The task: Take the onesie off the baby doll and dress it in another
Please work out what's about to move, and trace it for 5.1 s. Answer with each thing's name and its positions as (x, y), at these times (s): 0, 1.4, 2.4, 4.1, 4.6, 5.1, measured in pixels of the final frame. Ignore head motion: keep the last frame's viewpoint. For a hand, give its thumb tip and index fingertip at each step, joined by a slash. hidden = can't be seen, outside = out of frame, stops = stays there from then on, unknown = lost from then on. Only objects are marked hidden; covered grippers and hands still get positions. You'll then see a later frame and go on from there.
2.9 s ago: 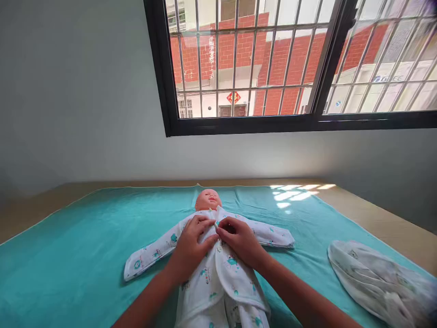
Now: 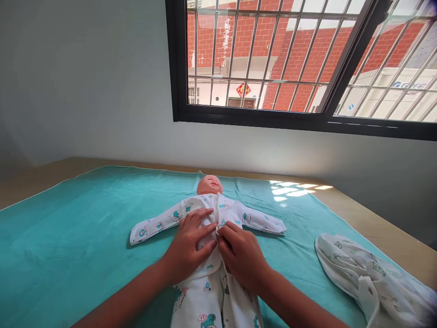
baby doll: (212, 235) (212, 235) (212, 235) hidden (218, 230) (220, 228)
white baby top with teal print: (213, 232) (215, 232) (172, 254) hidden (169, 246) (177, 250)
left hand: (214, 241)/(221, 226) (211, 235)/(215, 237) (186, 210)/(188, 202) unknown
right hand: (221, 238)/(223, 248) (222, 228)/(228, 239) (235, 224)/(231, 221) unknown

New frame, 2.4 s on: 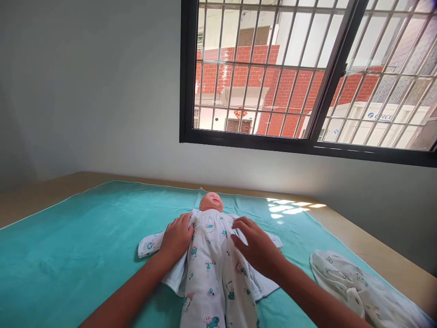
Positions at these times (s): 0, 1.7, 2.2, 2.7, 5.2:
baby doll: (212, 241) hidden (219, 244) (222, 241) (218, 232)
white baby top with teal print: (179, 264) hidden (177, 255) (184, 260) (277, 255)

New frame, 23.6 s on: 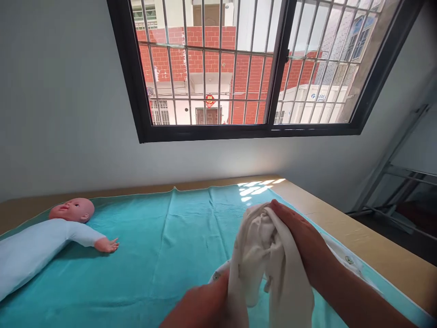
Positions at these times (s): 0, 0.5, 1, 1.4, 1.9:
white baby top with olive print: (266, 264) (266, 285) (209, 267) (198, 242) (198, 244)
right hand: (274, 203)/(269, 217) (289, 215)/(284, 235) (242, 202)/(244, 218) (235, 222)/(235, 222) (243, 256)/(234, 248)

